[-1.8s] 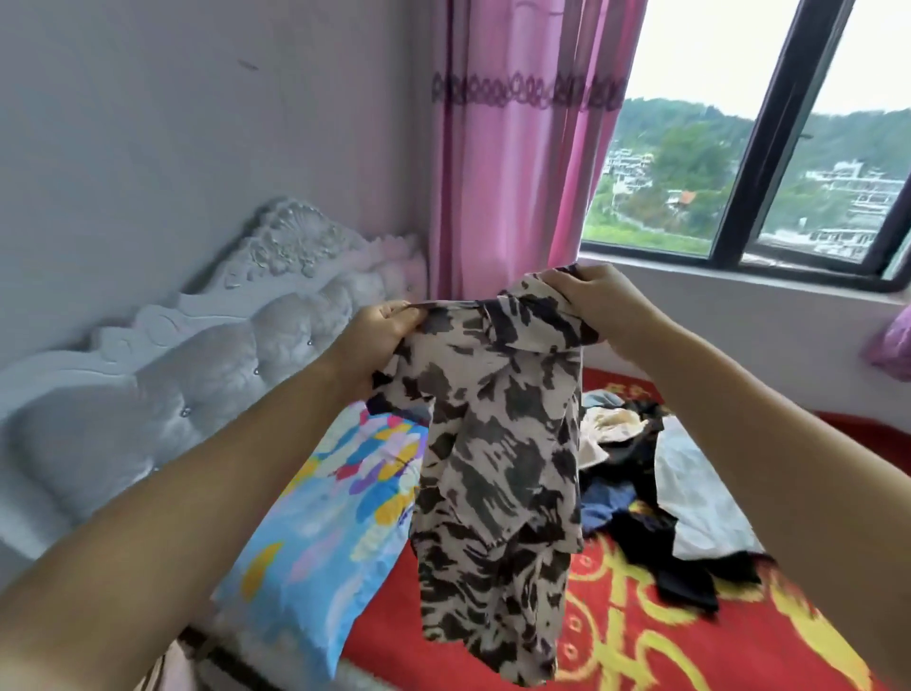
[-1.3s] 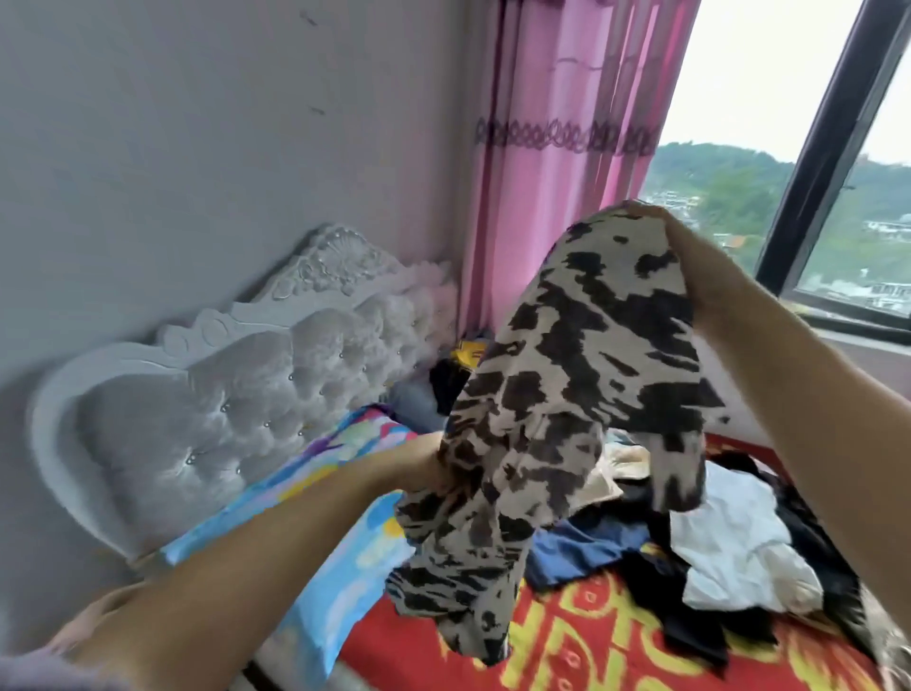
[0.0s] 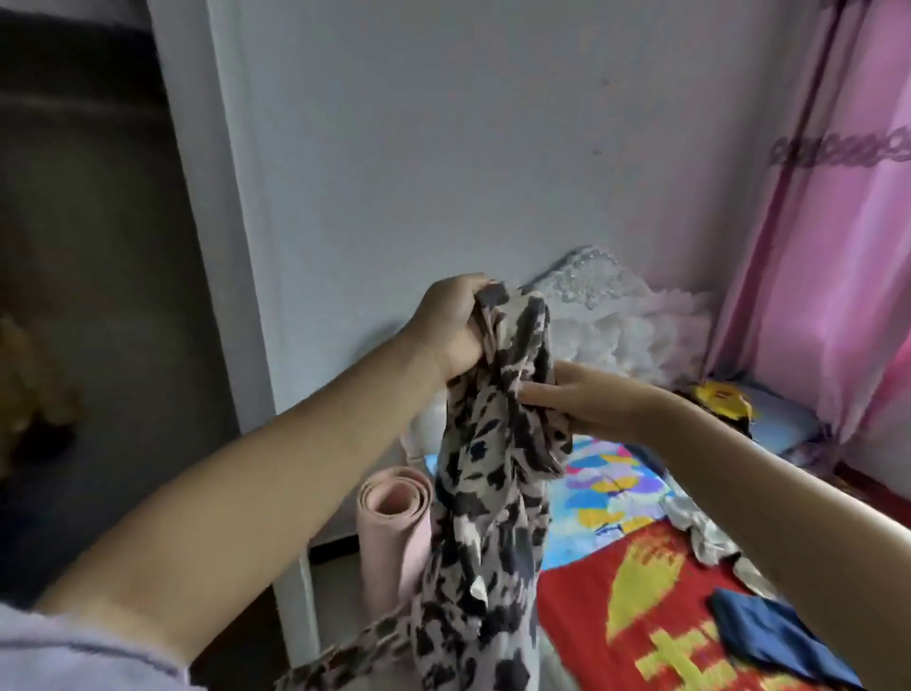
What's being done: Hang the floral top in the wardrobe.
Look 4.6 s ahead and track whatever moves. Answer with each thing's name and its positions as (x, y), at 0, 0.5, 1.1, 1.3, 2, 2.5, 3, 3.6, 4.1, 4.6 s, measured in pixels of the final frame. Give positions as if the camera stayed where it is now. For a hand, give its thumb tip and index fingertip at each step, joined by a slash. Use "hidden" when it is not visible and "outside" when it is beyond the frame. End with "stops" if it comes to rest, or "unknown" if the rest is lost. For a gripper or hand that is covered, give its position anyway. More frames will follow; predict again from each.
leopard-print floral top: (491, 499) (281, 546) (51, 555) (70, 478) (46, 431) (28, 383) (57, 324) (51, 340) outside (42, 436)
green wire hanger: hidden hidden (234, 201) (234, 201) (234, 201) (234, 201) (232, 201) (209, 263) (44, 227) (29, 307)
left hand: (496, 288)/(512, 288) (257, 517)/(255, 510) (82, 350)/(101, 346) (66, 385)/(88, 363) outside (38, 242)/(19, 252) (75, 232)/(51, 243) (72, 246)/(56, 260) (14, 236)/(20, 252) outside
right hand: (504, 393)/(501, 402) (337, 350)/(331, 335) (84, 388)/(78, 409) (90, 315)/(79, 337) (152, 351)/(138, 343) (82, 359)/(86, 363) (232, 183)/(244, 164) (198, 218)/(191, 229) (73, 217)/(49, 255) (20, 287)/(14, 321)

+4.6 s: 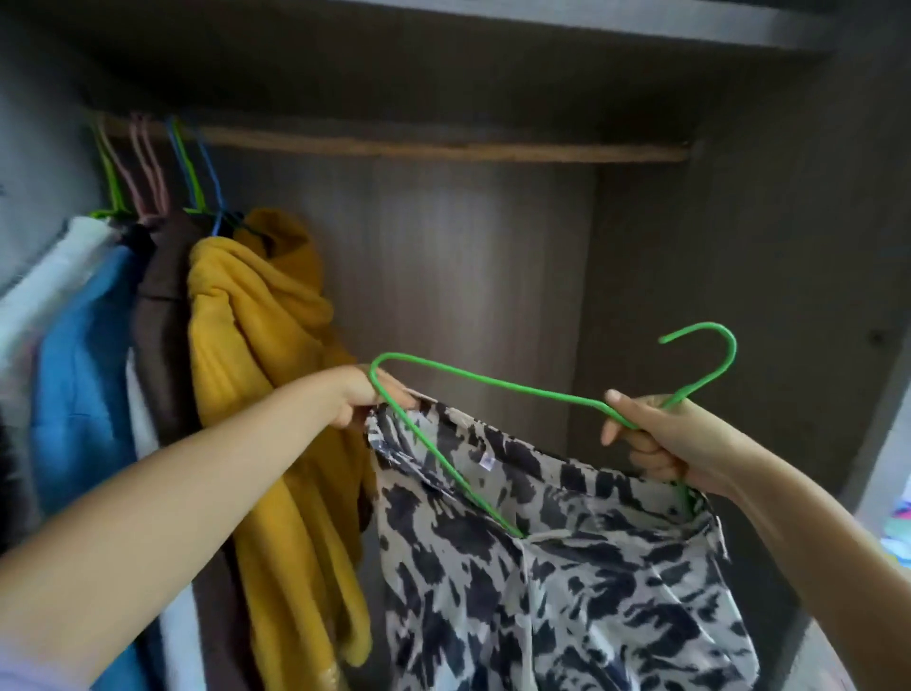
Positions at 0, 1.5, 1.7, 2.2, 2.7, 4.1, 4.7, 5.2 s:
leopard-print floral top: (555, 577) (550, 578) (543, 575) (516, 534) (429, 410) (318, 422) (318, 422) hidden
green wire hanger: (591, 413) (556, 399) (560, 390) (503, 338) (362, 207) (261, 236) hidden hidden
left hand: (408, 412)/(412, 405) (504, 402)/(490, 428) (507, 391)/(491, 416) (474, 338)/(477, 334) (370, 290)/(370, 279) (418, 386)/(439, 348) outside/(905, 677) unknown
right hand: (606, 391)/(603, 438) (649, 452)/(677, 476) (635, 395)/(625, 410) (508, 348)/(518, 372) (355, 223)/(347, 234) (481, 378)/(479, 344) outside unknown

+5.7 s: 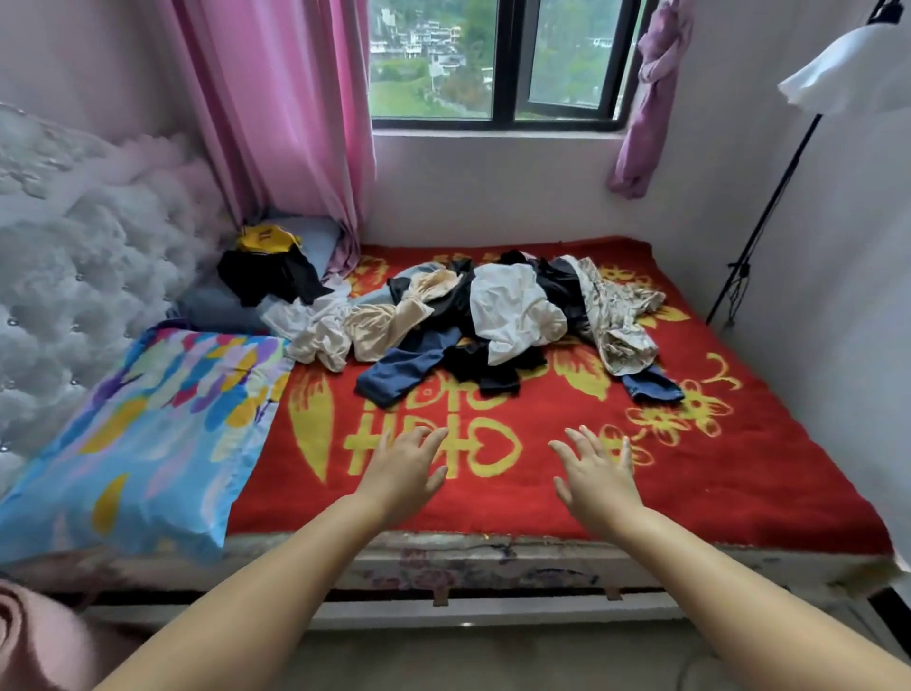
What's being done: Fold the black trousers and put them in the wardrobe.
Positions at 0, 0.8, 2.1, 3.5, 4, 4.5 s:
black trousers: (487, 370) (487, 370) (496, 351) (478, 268) (470, 198) (458, 192)
left hand: (446, 462)/(446, 423) (493, 393)/(486, 381) (495, 365)/(491, 373) (475, 176)/(481, 176) (371, 58)/(375, 60) (319, 97)/(336, 113)
right hand: (553, 470)/(552, 436) (546, 411)/(544, 403) (500, 394)/(494, 371) (474, 279)/(473, 289) (539, 213)/(538, 219) (527, 133)/(549, 161)

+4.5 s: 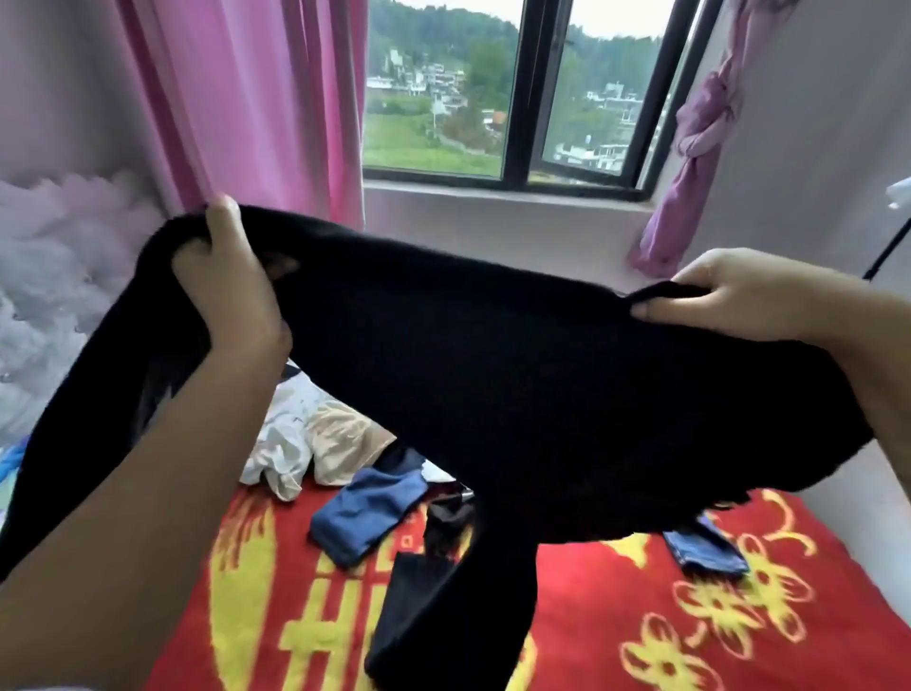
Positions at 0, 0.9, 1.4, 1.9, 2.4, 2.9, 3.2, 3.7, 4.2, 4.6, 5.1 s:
black trousers: (484, 392) (537, 644) (542, 646) (560, 675) (560, 675) (536, 649) (562, 664) (559, 653) (549, 677) outside (517, 677)
left hand: (223, 200)/(254, 234) (451, 540)/(455, 545) (561, 660)/(536, 649) (558, 664)/(544, 637) outside/(346, 656) (350, 554)/(356, 531) outside (358, 680)/(357, 681) outside/(274, 688) outside outside/(280, 672)
right hand: (630, 303)/(652, 338) (619, 520)/(623, 509) (666, 661)/(672, 662) (676, 629)/(677, 599) (475, 680)/(473, 675) outside outside outside outside outside (443, 668)/(438, 664)

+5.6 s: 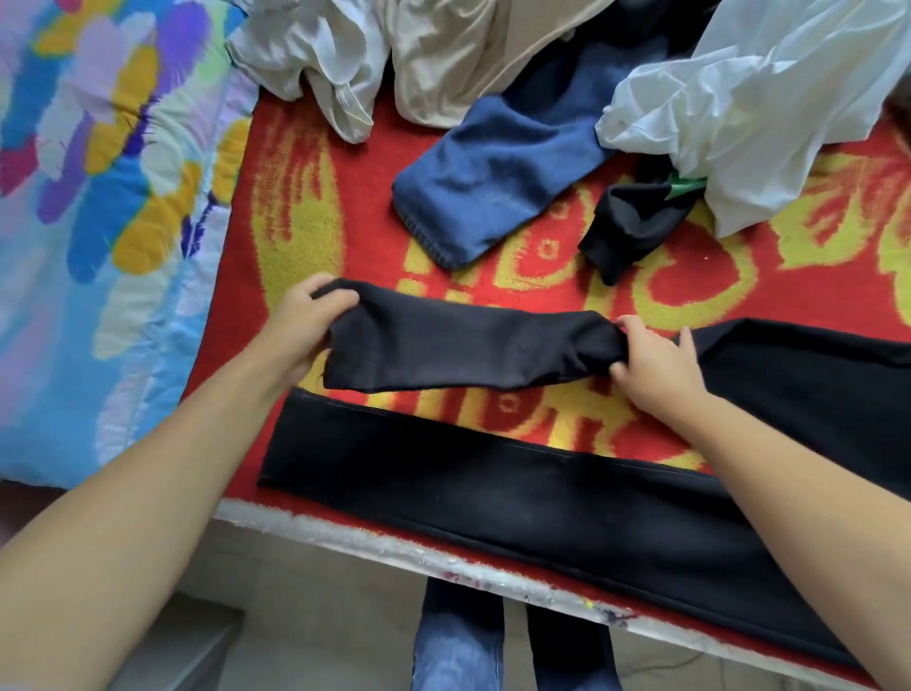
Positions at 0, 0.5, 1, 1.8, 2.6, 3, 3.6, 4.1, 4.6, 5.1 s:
black trousers: (626, 449) (603, 437) (592, 442) (622, 489) (607, 484) (647, 507) (599, 493) (643, 519) (566, 496) (547, 490)
left hand: (354, 297)/(355, 296) (294, 328)/(294, 308) (395, 283)/(407, 269) (349, 503)/(358, 476) (729, 506)/(718, 503) (689, 609)/(721, 598) (837, 594)/(815, 555) outside/(891, 550) (696, 516)/(688, 502) (660, 515)/(621, 472)
right hand: (618, 360)/(620, 320) (596, 372)/(604, 314) (642, 328)/(651, 311) (588, 558)/(554, 529) outside/(889, 404) outside outside outside (804, 593)/(801, 542) (789, 550)/(807, 494)

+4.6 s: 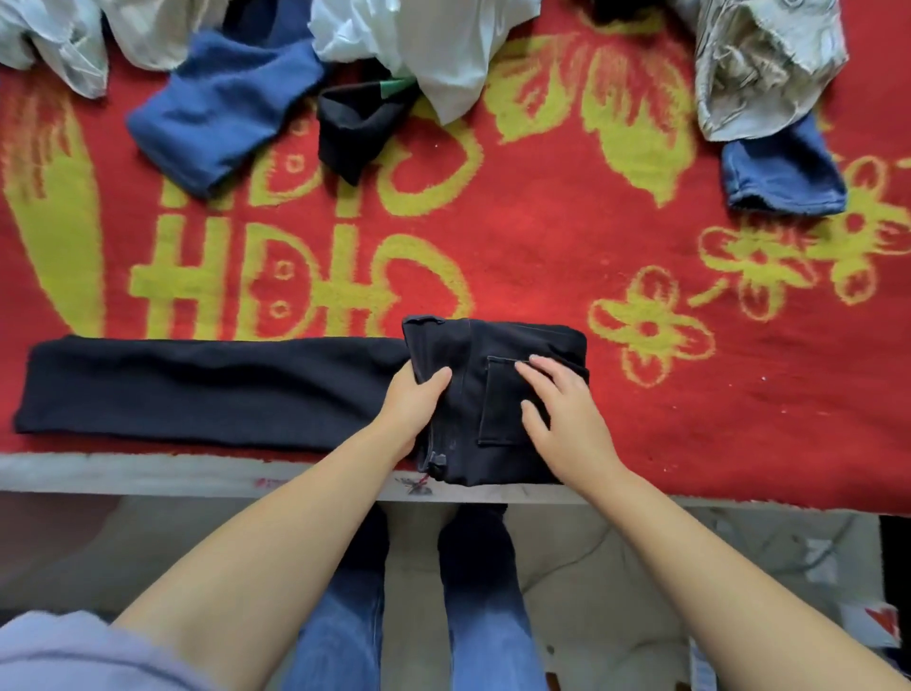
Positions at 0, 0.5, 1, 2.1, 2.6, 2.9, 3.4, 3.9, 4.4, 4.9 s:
black trousers: (384, 399) (377, 400) (384, 398) (248, 395) (239, 393) (244, 398) (248, 402) (239, 401) stops
left hand: (446, 367)/(445, 360) (428, 379)/(390, 350) (451, 343)/(433, 333) (244, 415)/(240, 403) (225, 411)/(217, 417) (193, 408)/(194, 382) (241, 374)/(236, 373) (223, 403)/(200, 366) (204, 425)/(209, 468) (198, 468)/(216, 467)
right hand: (520, 402)/(518, 361) (543, 384)/(549, 332) (529, 366)/(528, 342) (290, 337)/(289, 338) (255, 309)/(265, 321) (264, 314)/(276, 313) (273, 334)/(281, 333) (250, 290)/(256, 296) (232, 296)/(259, 321) (214, 298)/(251, 312)

